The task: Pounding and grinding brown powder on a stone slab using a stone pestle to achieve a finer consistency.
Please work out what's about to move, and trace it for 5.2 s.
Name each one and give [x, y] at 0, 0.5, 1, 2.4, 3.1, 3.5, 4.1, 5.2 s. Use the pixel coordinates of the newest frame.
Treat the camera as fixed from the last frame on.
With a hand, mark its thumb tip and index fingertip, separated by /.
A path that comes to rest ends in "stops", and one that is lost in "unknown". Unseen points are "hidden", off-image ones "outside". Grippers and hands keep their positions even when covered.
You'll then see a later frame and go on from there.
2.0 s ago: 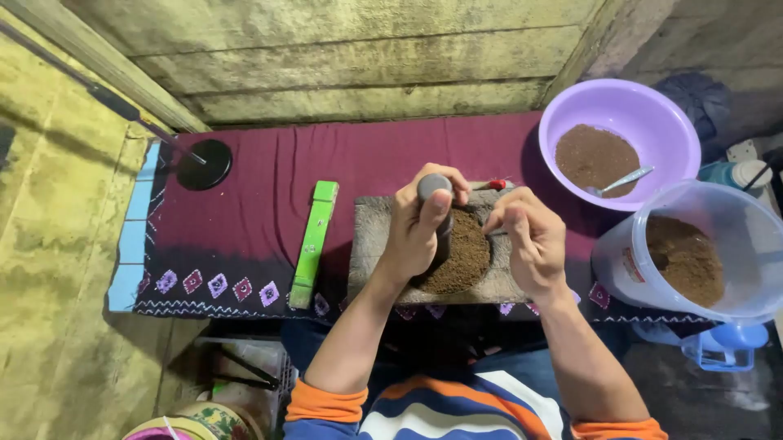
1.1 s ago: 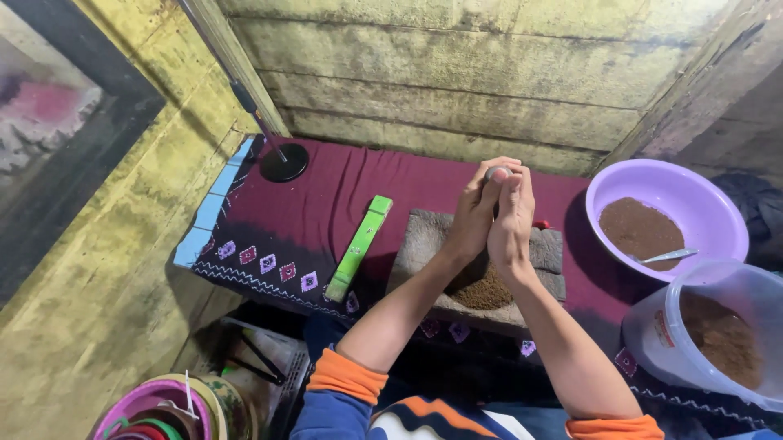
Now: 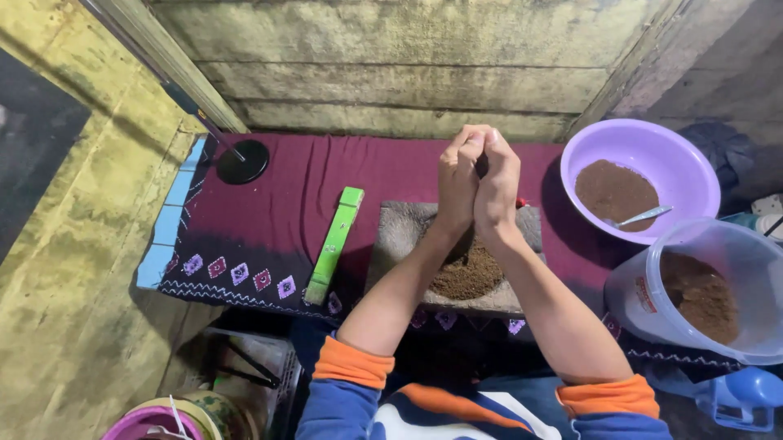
dark stone pestle: [480, 177] [478, 191] [516, 203] [525, 184] [492, 198] [506, 208] [470, 206] [547, 203]
left hand: [477, 138]/[494, 140] [479, 140]/[496, 134] [510, 166]/[531, 147] [524, 140]/[542, 130] [494, 158]/[508, 170] [508, 170]/[520, 168] [467, 168]/[482, 171] [521, 173]/[533, 142]
right hand: [491, 139]/[463, 147] [498, 149]/[471, 162] [536, 179]/[502, 193] [538, 137]/[494, 152] [505, 167]/[479, 186] [518, 165]/[486, 187] [484, 173]/[460, 197] [558, 207]/[535, 227]

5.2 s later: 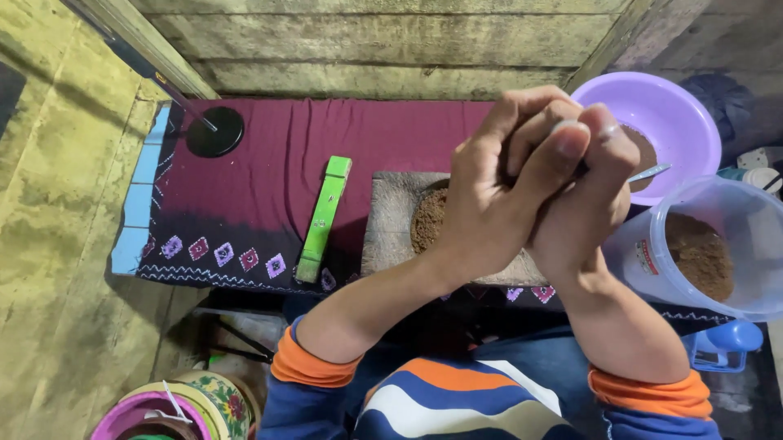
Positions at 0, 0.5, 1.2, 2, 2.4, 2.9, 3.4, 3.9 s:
dark stone pestle: [575, 175] [477, 174] [522, 186] [485, 164] [486, 184] [557, 168] [478, 174] [484, 196]
left hand: [573, 143]/[573, 102] [471, 131]/[490, 140] [526, 146]/[540, 133] [483, 114]/[500, 126] [488, 141]/[504, 145] [591, 118]/[592, 92] [475, 133]/[492, 140] [485, 160]/[502, 158]
right hand: [577, 177]/[549, 199] [495, 142]/[468, 173] [530, 142]/[498, 171] [499, 121]/[470, 151] [502, 136]/[470, 157] [494, 138]/[467, 162] [493, 134]/[467, 168] [502, 144]/[468, 176]

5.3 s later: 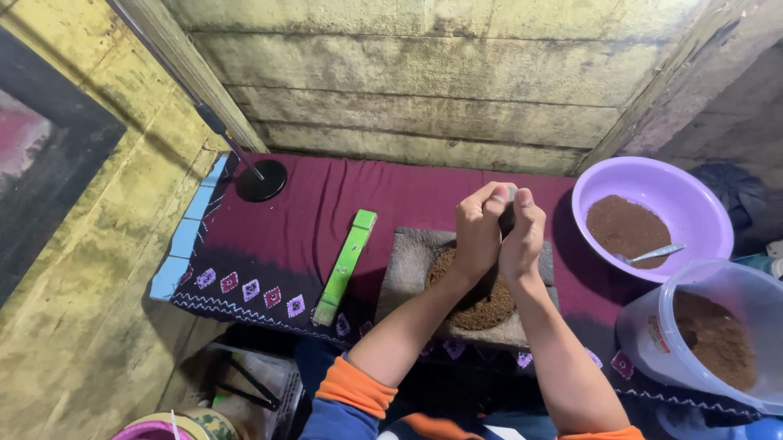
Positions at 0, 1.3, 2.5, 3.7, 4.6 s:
dark stone pestle: [505, 224] [481, 246] [479, 221] [513, 243] [491, 238]
left hand: [505, 190]/[521, 198] [474, 217]/[492, 222] [473, 187]/[497, 198] [510, 211]/[530, 203] [488, 202]/[504, 207]
right hand: [521, 193]/[495, 219] [495, 210]/[472, 238] [498, 191]/[473, 221] [533, 224]/[504, 250] [506, 211]/[476, 237]

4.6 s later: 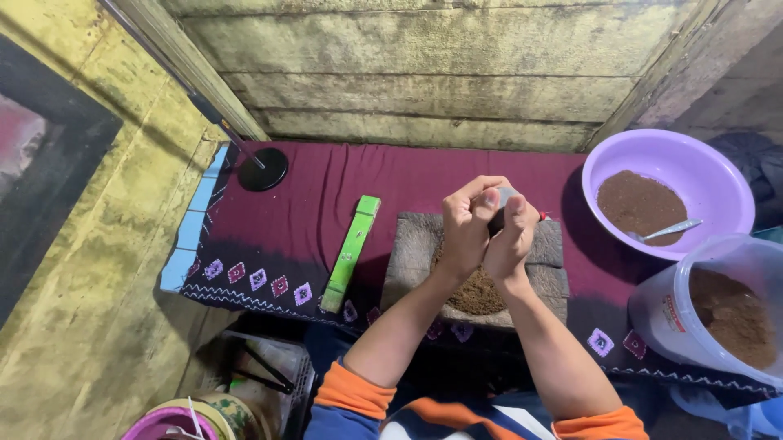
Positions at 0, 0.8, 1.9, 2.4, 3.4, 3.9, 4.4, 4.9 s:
dark stone pestle: [497, 222] [505, 216] [496, 248] [498, 276] [496, 282] [539, 318] [508, 275] [498, 315]
left hand: [493, 185]/[510, 189] [484, 192]/[500, 194] [501, 214]/[521, 219] [505, 243]/[526, 234] [503, 248]/[528, 245] [543, 279]/[565, 269] [505, 241]/[532, 239] [507, 281]/[534, 274]
right hand: [513, 193]/[481, 222] [505, 175]/[471, 209] [518, 221]/[481, 245] [520, 249]/[488, 270] [511, 249]/[485, 269] [543, 286]/[511, 302] [518, 253]/[493, 268] [512, 281]/[488, 299]

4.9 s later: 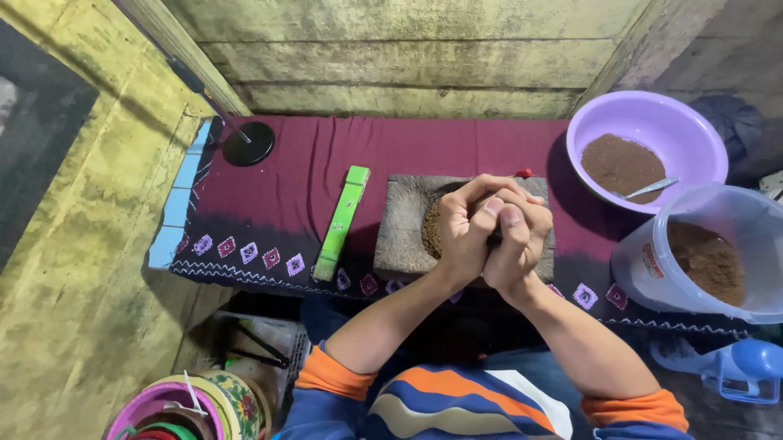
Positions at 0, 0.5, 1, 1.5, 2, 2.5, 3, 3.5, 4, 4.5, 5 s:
dark stone pestle: [494, 238] [484, 234] [483, 215] [486, 208] [452, 198] [455, 178] [457, 179] [441, 160] [446, 160] [479, 184] [458, 140]
left hand: [503, 197]/[529, 192] [483, 197]/[506, 195] [483, 177]/[506, 176] [487, 166]/[510, 165] [447, 162]/[467, 157] [445, 142]/[467, 144] [448, 140]/[471, 141] [432, 118]/[453, 127] [434, 117]/[456, 127] [486, 136]/[504, 134] [458, 93]/[473, 113]
right hand: [507, 207]/[484, 231] [488, 211]/[464, 228] [495, 195]/[464, 208] [505, 181]/[476, 200] [462, 160]/[439, 189] [475, 160]/[454, 190] [466, 149]/[448, 180] [452, 131]/[438, 161] [465, 140]/[449, 172] [492, 145]/[463, 175] [468, 97]/[451, 129]

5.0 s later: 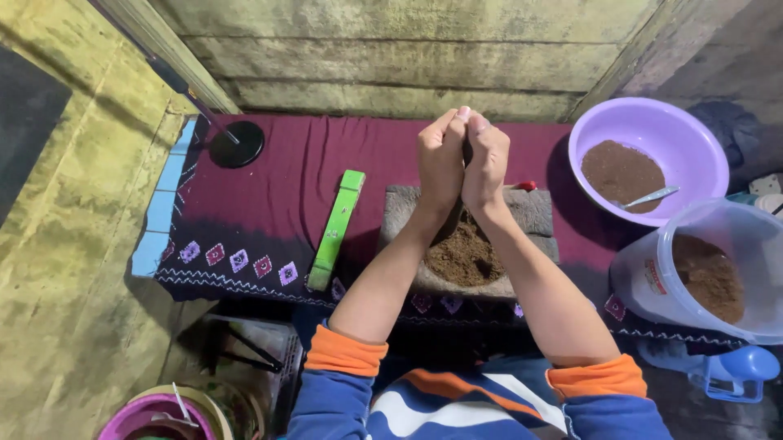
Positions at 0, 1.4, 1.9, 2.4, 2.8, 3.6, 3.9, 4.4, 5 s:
dark stone pestle: [465, 165] [451, 176] [492, 228] [465, 204] [451, 199] [471, 171] [455, 166] [464, 158] [470, 171]
left hand: [467, 119]/[483, 140] [445, 134]/[462, 141] [501, 202]/[504, 188] [471, 156]/[491, 151] [479, 161]/[495, 158] [472, 133]/[490, 138] [451, 123]/[467, 127] [458, 131]/[447, 128] [455, 156]/[455, 147]
right hand: [475, 118]/[456, 150] [462, 145]/[443, 170] [496, 199]/[470, 219] [483, 163]/[457, 194] [457, 171]/[435, 193] [488, 142]/[461, 164] [465, 131]/[447, 161] [469, 134]/[449, 168] [455, 170]/[427, 186]

